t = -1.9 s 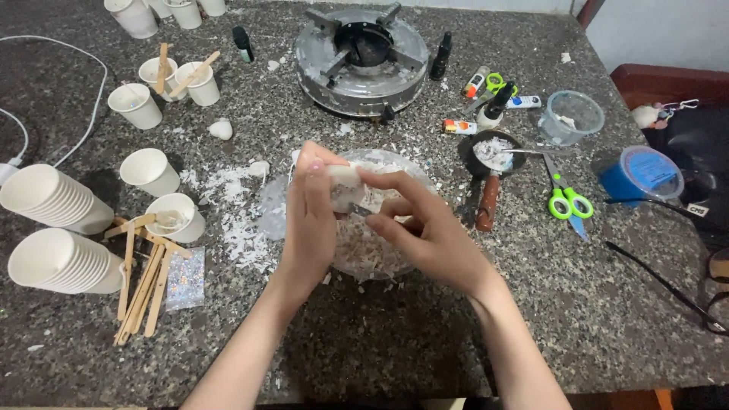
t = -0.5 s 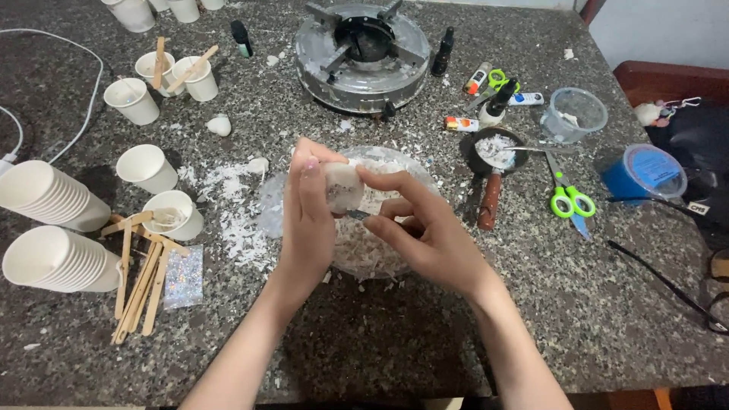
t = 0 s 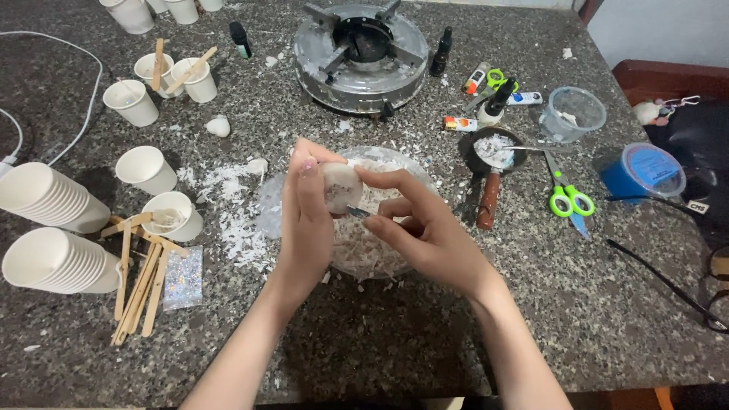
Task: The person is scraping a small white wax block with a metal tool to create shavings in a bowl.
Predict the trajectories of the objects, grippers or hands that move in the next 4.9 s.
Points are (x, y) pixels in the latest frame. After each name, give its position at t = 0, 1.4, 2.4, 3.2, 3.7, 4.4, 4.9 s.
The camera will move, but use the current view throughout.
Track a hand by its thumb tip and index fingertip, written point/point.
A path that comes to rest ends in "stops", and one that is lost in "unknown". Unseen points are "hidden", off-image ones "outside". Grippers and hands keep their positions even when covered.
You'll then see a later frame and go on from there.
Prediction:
small white wax block: (342, 186) (346, 191) (351, 187) (344, 139) (367, 156) (372, 163) (373, 166)
small metal scraping blade: (358, 212) (359, 213) (363, 198) (389, 164) (385, 173) (383, 175) (392, 168)
left hand: (307, 156)/(346, 180) (308, 164)/(350, 175) (320, 159)/(355, 171) (357, 162)/(339, 131) (383, 184)/(356, 165) (391, 190)/(367, 162) (396, 193)/(371, 166)
right hand: (369, 222)/(352, 177) (370, 221)/(362, 192) (373, 207)/(363, 184) (399, 179)/(390, 163) (397, 183)/(389, 154) (396, 186)/(387, 152) (402, 177)/(384, 149)

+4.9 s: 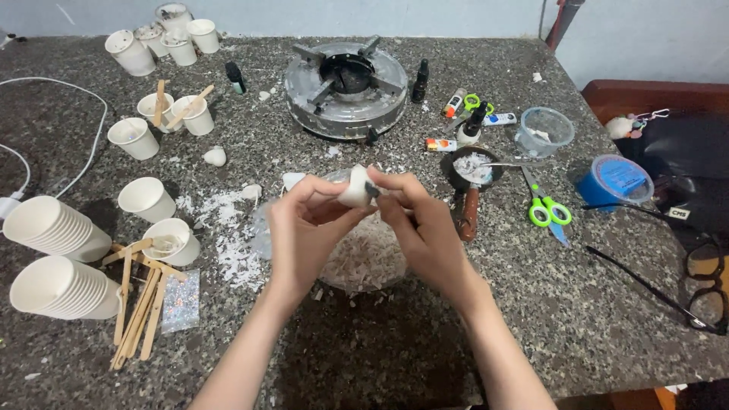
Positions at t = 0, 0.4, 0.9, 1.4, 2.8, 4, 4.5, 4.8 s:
small metal scraping blade: (372, 189) (377, 188) (368, 197) (359, 204) (359, 204) (370, 191) (356, 201) (374, 183)
left hand: (377, 211)/(354, 188) (378, 213)/(355, 190) (374, 210)/(351, 192) (367, 206)/(347, 191) (365, 212)/(345, 189) (371, 214)/(356, 193) (362, 213)/(352, 190) (369, 213)/(353, 191)
right hand: (382, 196)/(364, 172) (387, 194)/(367, 171) (379, 203)/(363, 174) (373, 212)/(364, 177) (370, 215)/(359, 179) (382, 203)/(368, 176) (367, 211)/(359, 182) (384, 191)/(366, 178)

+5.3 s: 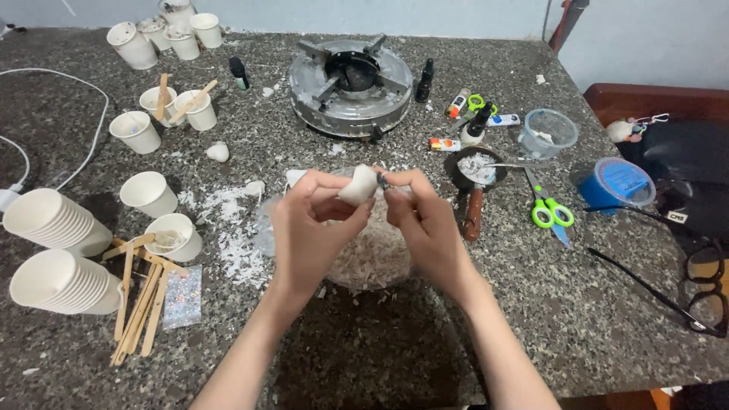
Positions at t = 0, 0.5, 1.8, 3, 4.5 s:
small white wax block: (360, 186) (347, 168) (343, 190) (339, 192) (328, 185)
small metal scraping blade: (382, 181) (384, 179) (348, 206) (360, 200) (381, 179)
left hand: (374, 206)/(355, 186) (362, 190)/(339, 168) (318, 173)/(346, 186) (316, 176)/(344, 190) (353, 196)/(337, 185)
right hand: (392, 189)/(376, 178) (390, 188)/(374, 174) (362, 208)/(356, 206) (364, 208)/(363, 204) (397, 193)/(392, 188)

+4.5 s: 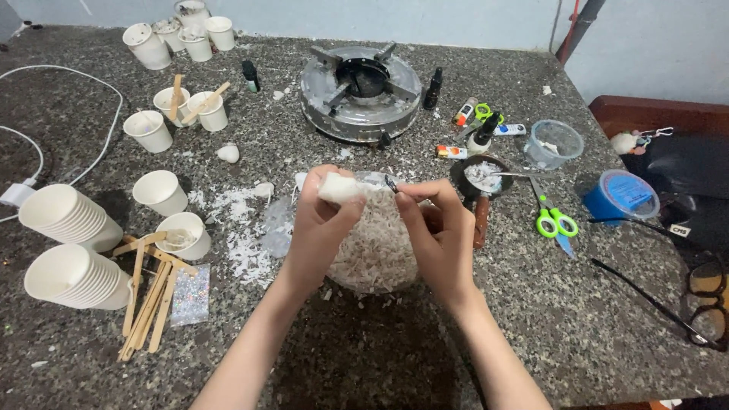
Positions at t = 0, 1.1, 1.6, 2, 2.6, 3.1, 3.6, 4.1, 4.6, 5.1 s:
small white wax block: (339, 189) (354, 197) (356, 195) (356, 198) (353, 196) (356, 201) (354, 197) (361, 204) (354, 197) (355, 199)
small metal scraping blade: (391, 184) (381, 196) (363, 211) (373, 200) (362, 215) (373, 201) (358, 213) (389, 188) (357, 214) (356, 217)
left hand: (363, 201)/(348, 189) (378, 213)/(363, 195) (379, 215)/(360, 192) (379, 215)/(364, 201) (377, 216)/(358, 197) (379, 215)/(361, 203) (382, 210)/(358, 195) (374, 213)/(366, 201) (374, 210)/(354, 197) (374, 217)/(357, 196)
right hand: (406, 198)/(401, 194) (391, 205)/(389, 199) (375, 216)/(375, 217) (384, 206)/(384, 207) (375, 219)/(374, 216) (384, 206)/(381, 204) (372, 217)/(371, 217) (401, 199)/(400, 197) (372, 217)/(371, 215) (370, 222)/(370, 218)

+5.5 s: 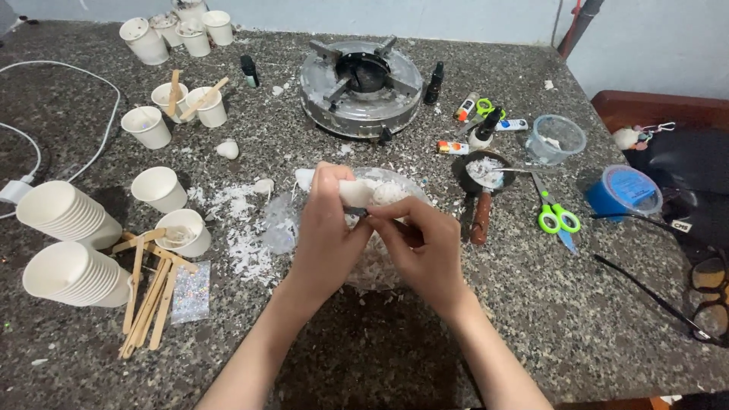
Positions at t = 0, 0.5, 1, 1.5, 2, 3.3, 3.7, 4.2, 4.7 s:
small metal scraping blade: (358, 212) (363, 206) (359, 211) (363, 205) (360, 210) (383, 189) (359, 214) (358, 210) (369, 202)
right hand: (372, 213)/(370, 211) (376, 210)/(375, 211) (373, 220)/(376, 215) (377, 210)/(376, 210) (370, 216)/(371, 212) (395, 197)/(395, 194) (369, 219)/(371, 219) (371, 214)/(371, 215) (383, 208)/(382, 208)

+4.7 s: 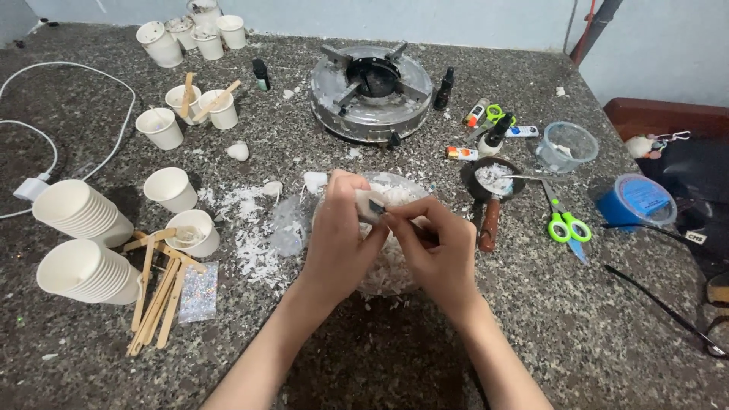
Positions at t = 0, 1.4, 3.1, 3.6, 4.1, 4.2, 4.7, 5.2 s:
small white wax block: (368, 204) (364, 202) (338, 186) (340, 184) (333, 183) (334, 185) (341, 186) (360, 197)
small metal scraping blade: (377, 207) (364, 219) hidden hidden hidden hidden (391, 177) (360, 214)
left hand: (384, 212)/(370, 200) (379, 214)/(364, 196) (345, 191)/(338, 182) (349, 190)/(342, 182) (358, 184)/(337, 178) (362, 185)/(340, 183) (368, 192)/(355, 188) (380, 210)/(360, 192)

